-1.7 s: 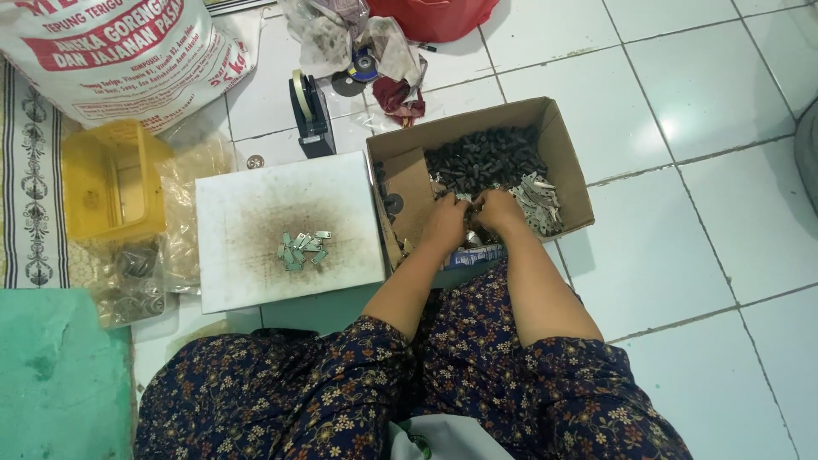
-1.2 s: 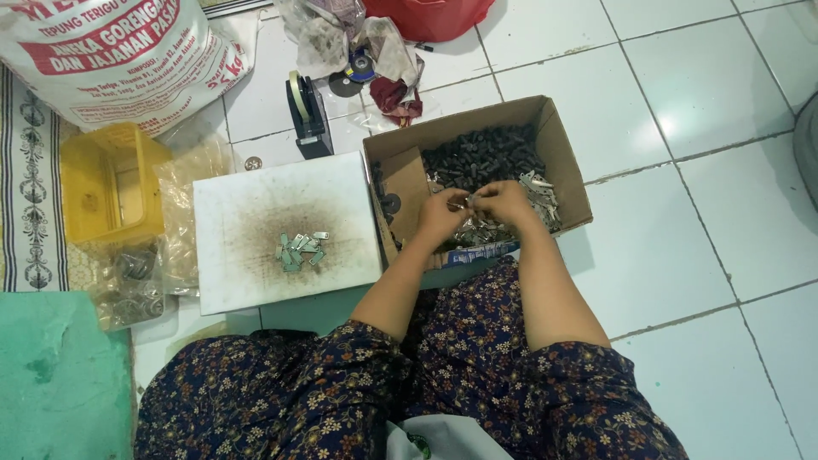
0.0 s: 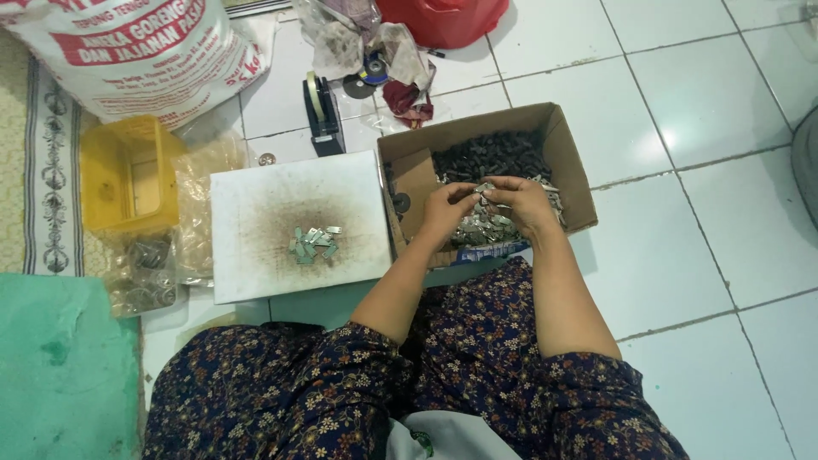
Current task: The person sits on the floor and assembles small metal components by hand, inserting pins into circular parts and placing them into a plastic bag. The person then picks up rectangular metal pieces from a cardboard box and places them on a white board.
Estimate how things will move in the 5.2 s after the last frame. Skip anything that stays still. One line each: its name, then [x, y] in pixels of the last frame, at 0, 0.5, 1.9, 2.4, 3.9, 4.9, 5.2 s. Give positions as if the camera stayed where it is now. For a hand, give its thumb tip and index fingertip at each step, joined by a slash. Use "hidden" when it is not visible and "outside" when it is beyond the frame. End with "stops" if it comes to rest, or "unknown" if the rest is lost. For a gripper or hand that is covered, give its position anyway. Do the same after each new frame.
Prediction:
bunch of small rectangular metal pieces: [483, 192] [373, 212] hidden hidden hidden hidden hidden
bunch of small rectangular metal pieces: hidden hidden hidden hidden [478, 205] [391, 218] [318, 243]
left hand: [479, 196]/[475, 186] [364, 218]/[362, 208] [336, 230]/[338, 215] [469, 230]/[473, 224] [476, 210]/[471, 203] [391, 223]/[381, 215] [318, 254]/[310, 245]
right hand: [480, 192]/[484, 181] [373, 211]/[375, 195] [435, 195]/[430, 176] [494, 233]/[483, 212] [478, 212]/[482, 197] [391, 231]/[392, 205] [319, 257]/[316, 230]

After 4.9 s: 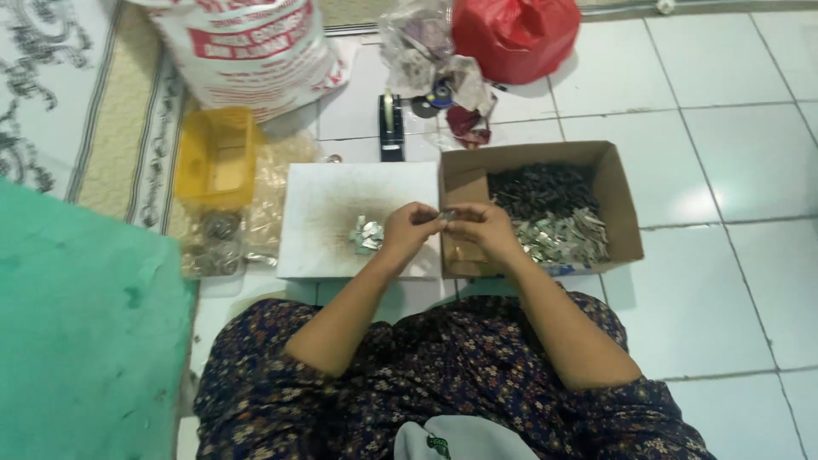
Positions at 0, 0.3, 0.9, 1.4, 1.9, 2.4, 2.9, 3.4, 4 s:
bunch of small rectangular metal pieces: [446, 217] [377, 230] hidden hidden hidden hidden hidden hidden hidden
left hand: [446, 222]/[436, 215] [376, 240]/[368, 232] [349, 227]/[344, 221] [408, 225]/[407, 214] [509, 252]/[515, 242] [507, 247]/[511, 235] [519, 237]/[515, 219] [519, 228]/[514, 215] [521, 224]/[513, 214]
right hand: [445, 228]/[448, 206] [377, 242]/[377, 219] [378, 229]/[373, 213] [509, 211]/[510, 194] [537, 249]/[537, 240] [529, 239]/[528, 236] [526, 227]/[529, 220] [525, 216]/[527, 209] [524, 224]/[528, 211]

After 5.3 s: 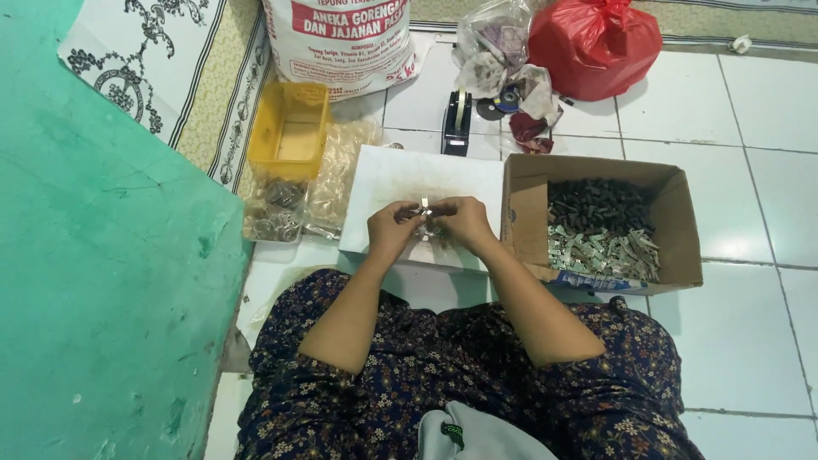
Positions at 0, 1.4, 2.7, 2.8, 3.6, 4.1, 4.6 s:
bunch of small rectangular metal pieces: hidden hidden [582, 239] [583, 238] [474, 218] [426, 213] hidden
left hand: [422, 218]/[415, 205] [557, 259]/[566, 249] [581, 243]/[574, 233] [582, 244]/[576, 234] [476, 220]/[471, 208] [419, 218]/[418, 208] [413, 214]/[412, 200]
right hand: [435, 221]/[431, 207] [582, 269]/[582, 245] [585, 241]/[587, 234] [586, 241]/[588, 234] [474, 219]/[476, 206] [427, 219]/[431, 212] [449, 210]/[448, 197]

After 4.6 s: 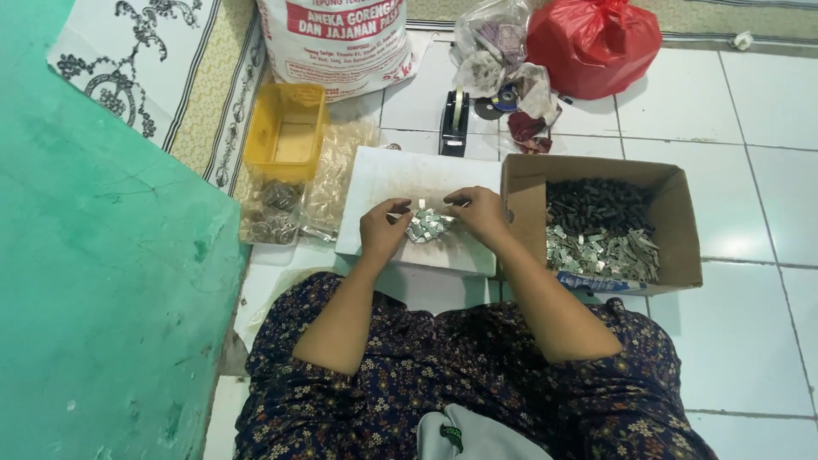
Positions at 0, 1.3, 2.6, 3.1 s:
left hand: [410, 215]/[409, 202] [557, 261]/[558, 251] [566, 241]/[567, 225] [578, 241]/[568, 218]
right hand: [446, 212]/[446, 198] [571, 262]/[574, 252] [577, 245]/[577, 240] [583, 240]/[584, 233]

